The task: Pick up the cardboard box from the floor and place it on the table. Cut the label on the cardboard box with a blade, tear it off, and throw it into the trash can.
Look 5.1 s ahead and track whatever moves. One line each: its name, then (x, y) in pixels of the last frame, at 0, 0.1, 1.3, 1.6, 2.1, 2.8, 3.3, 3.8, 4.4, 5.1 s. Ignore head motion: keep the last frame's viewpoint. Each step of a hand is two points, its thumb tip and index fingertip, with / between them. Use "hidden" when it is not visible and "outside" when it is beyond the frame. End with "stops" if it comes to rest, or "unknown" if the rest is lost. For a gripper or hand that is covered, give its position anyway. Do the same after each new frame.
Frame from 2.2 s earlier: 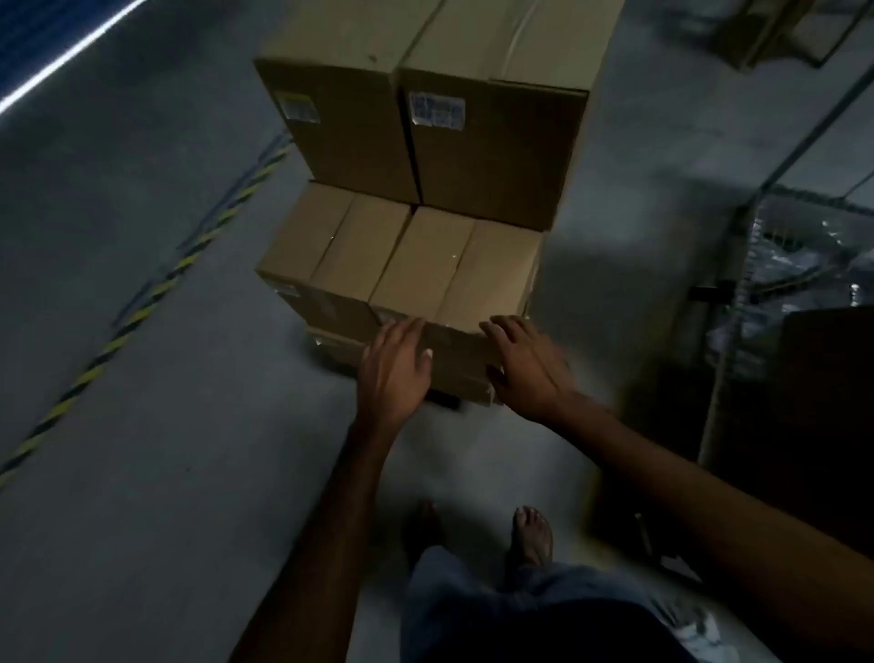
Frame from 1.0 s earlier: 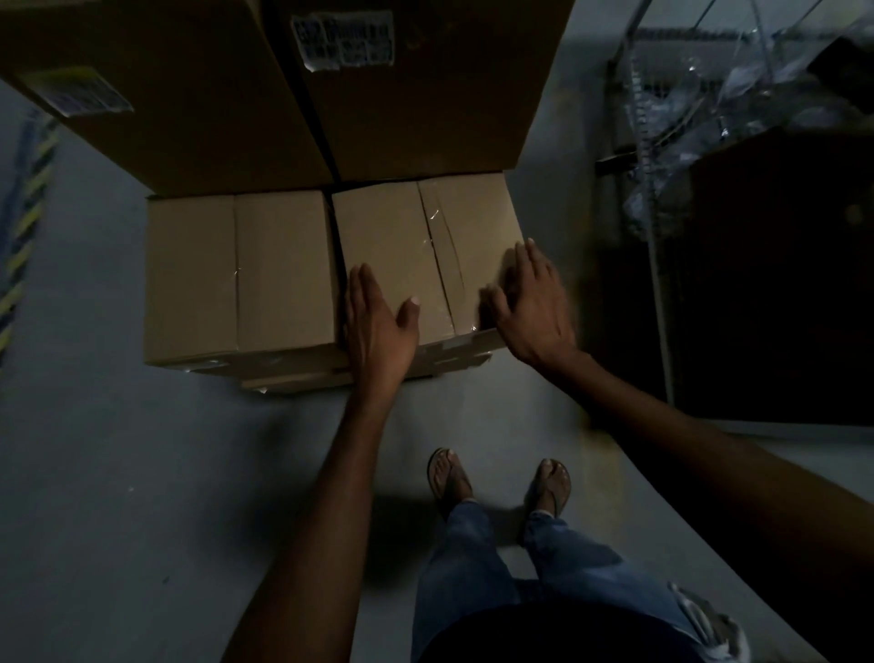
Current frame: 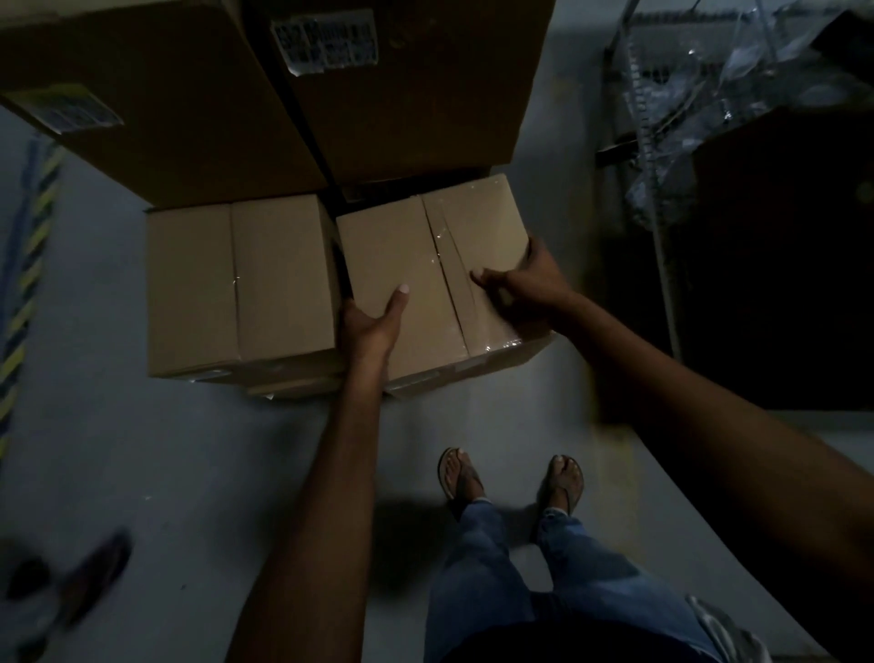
small taped cardboard box: (440, 280) (448, 285) (645, 376) (739, 503) outside outside outside hidden outside outside
left hand: (404, 284)/(359, 298) (414, 295)/(368, 306) (628, 362)/(559, 314) (707, 480)/(635, 412) outside/(863, 638) outside outside unknown
right hand: (477, 275)/(516, 237) (484, 281)/(524, 245) (683, 401)/(709, 390) (758, 522)/(806, 521) outside outside outside unknown

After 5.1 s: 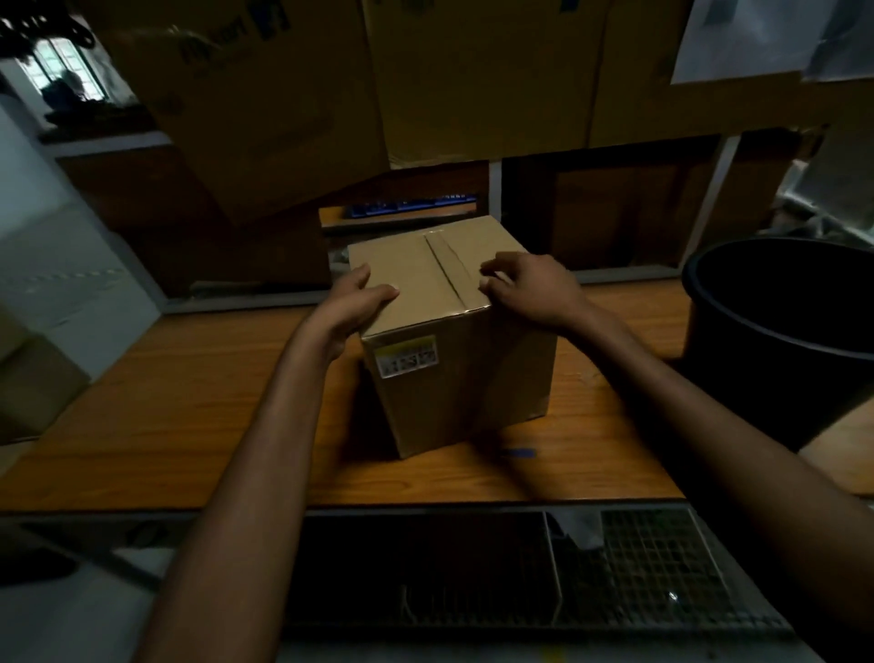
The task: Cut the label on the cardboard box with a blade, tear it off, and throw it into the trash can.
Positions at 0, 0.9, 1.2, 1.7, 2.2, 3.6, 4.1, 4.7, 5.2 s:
small taped cardboard box: (453, 328) (443, 336) (436, 333) (431, 327) (445, 319) (439, 313) stops
small blue blade: (518, 452) (518, 452) (507, 460) (534, 404) (532, 364) (464, 402) (466, 397) (463, 406) (491, 421)
yellow and white barcode label: (407, 357) (422, 360) (422, 360) (445, 361) (477, 356) stops
left hand: (396, 289)/(375, 263) (389, 304)/(402, 283) (385, 306)/(397, 284) (420, 313)/(438, 285) (461, 307)/(483, 280) stops
right hand: (482, 276)/(483, 266) (512, 473)/(520, 439) (510, 502)/(518, 467) (542, 414)/(541, 412) (543, 373)/(542, 361) (464, 422)/(474, 408) (468, 415)/(478, 403) (462, 426)/(472, 412) (491, 429)/(489, 421)

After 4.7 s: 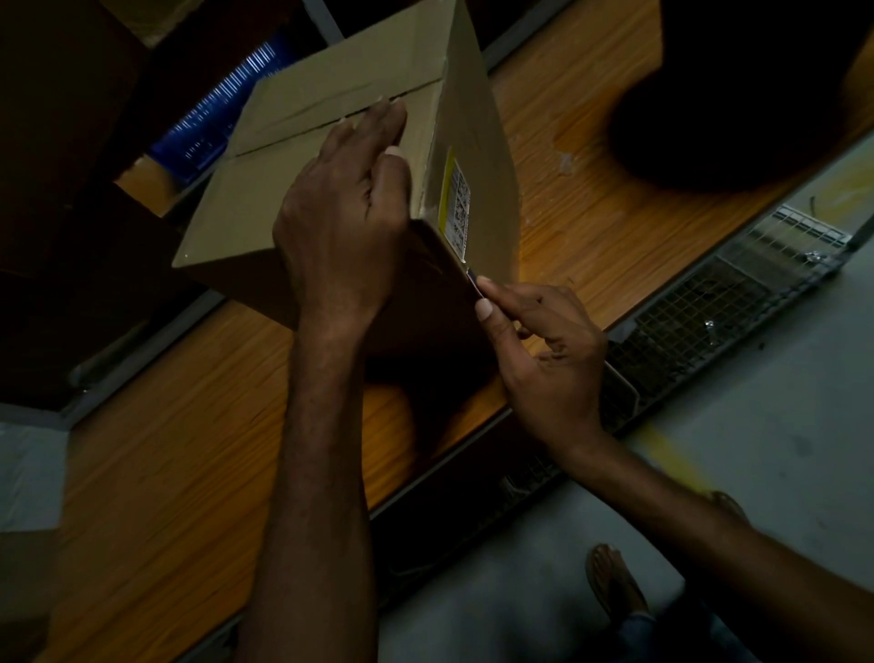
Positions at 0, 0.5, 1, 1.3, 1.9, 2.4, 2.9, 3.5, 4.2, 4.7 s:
small blue blade: (475, 284) (524, 276) (504, 282) (477, 281) (470, 274) (472, 279) (468, 270) stops
right hand: (491, 309)/(491, 284) (530, 285)/(522, 278) (517, 296)/(502, 287) (494, 303)/(488, 279) (489, 291)/(486, 267) (486, 302)/(484, 275) (485, 291)/(485, 267) stops

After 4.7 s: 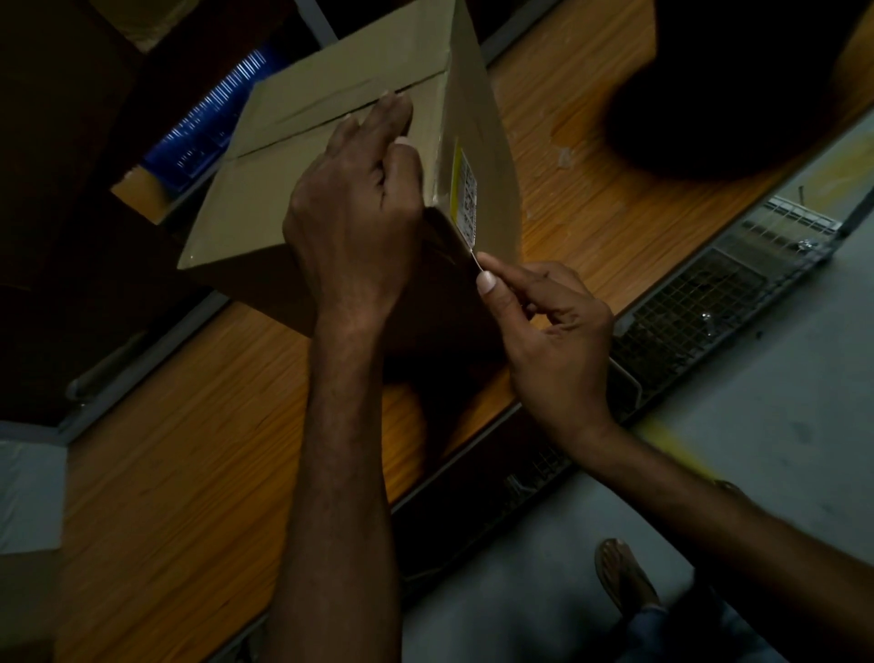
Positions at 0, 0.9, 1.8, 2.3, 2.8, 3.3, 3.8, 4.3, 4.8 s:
small taped cardboard box: (369, 183) (370, 187) (372, 184) (375, 172) (383, 164) (387, 159) (375, 175) (362, 190) (362, 193)
small blue blade: (478, 261) (481, 261) (507, 231) (501, 189) (490, 190) (493, 195) (544, 211) (561, 209) (550, 233)
left hand: (396, 135)/(396, 90) (396, 137)/(394, 90) (393, 134)/(396, 89) (417, 116)/(418, 47) (426, 119)/(427, 54) (425, 110)/(429, 47) stops
right hand: (493, 282)/(491, 256) (493, 278)/(494, 252) (519, 245)/(518, 219) (510, 189)/(508, 176) (503, 193)/(498, 180) (501, 200)/(496, 187) (557, 208)/(549, 199) (579, 220)/(549, 200) (558, 232)/(531, 225)

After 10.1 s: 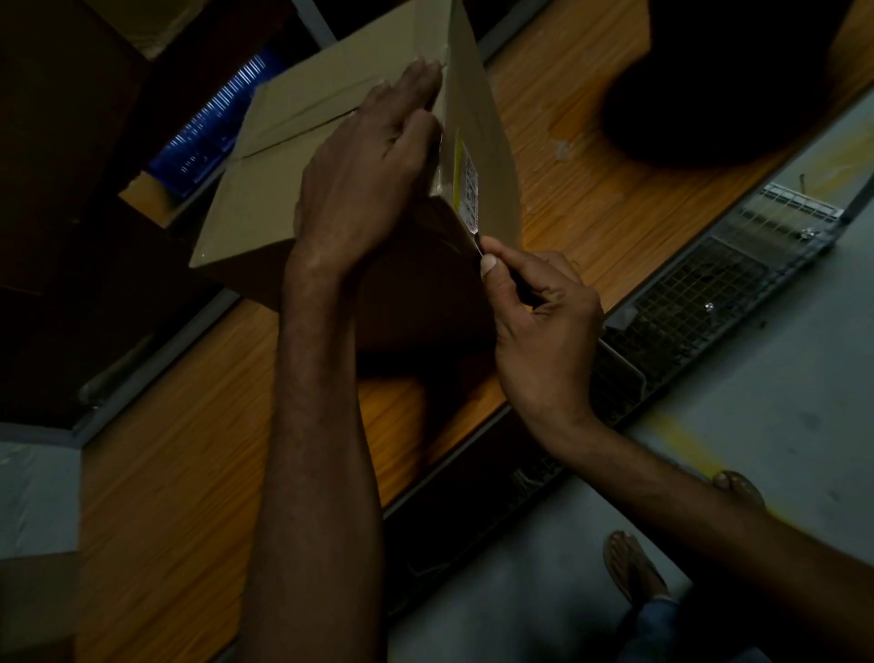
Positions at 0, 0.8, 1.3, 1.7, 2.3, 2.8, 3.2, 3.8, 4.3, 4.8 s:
small blue blade: (479, 247) (480, 242) (576, 232) (569, 251) (575, 248) (583, 245) (590, 242) stops
yellow and white barcode label: (466, 183) (466, 183) (466, 183) (466, 183) (466, 183) (467, 183) (466, 183) (465, 175) (465, 171) (469, 160)
right hand: (497, 260)/(492, 237) (506, 255)/(498, 234) (580, 234)/(575, 225) (582, 232)/(577, 222) (497, 235)/(493, 211) (493, 223)/(492, 222) (496, 226)/(488, 215) (495, 210)/(480, 215) (488, 202)/(478, 214) (499, 185)/(496, 168)

